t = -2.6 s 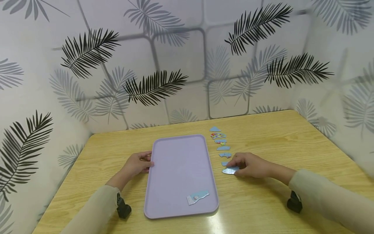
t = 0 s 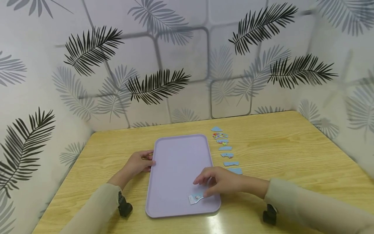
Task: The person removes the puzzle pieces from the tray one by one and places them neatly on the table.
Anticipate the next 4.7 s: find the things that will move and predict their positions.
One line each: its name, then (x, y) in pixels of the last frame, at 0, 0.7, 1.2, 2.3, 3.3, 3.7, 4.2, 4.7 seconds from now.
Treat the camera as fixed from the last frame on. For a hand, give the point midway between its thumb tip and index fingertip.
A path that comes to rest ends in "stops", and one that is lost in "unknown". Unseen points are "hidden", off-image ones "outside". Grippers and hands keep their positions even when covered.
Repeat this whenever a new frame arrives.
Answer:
white and blue puzzle piece: (199, 197) (199, 196) (199, 197) (212, 181) (236, 182) stops
right hand: (199, 184) (198, 190) (197, 192) (209, 177) (232, 177) stops

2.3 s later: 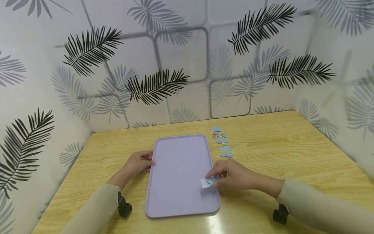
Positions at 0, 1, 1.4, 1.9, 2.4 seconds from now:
white and blue puzzle piece: (211, 181) (236, 182) stops
right hand: (208, 177) (231, 177) stops

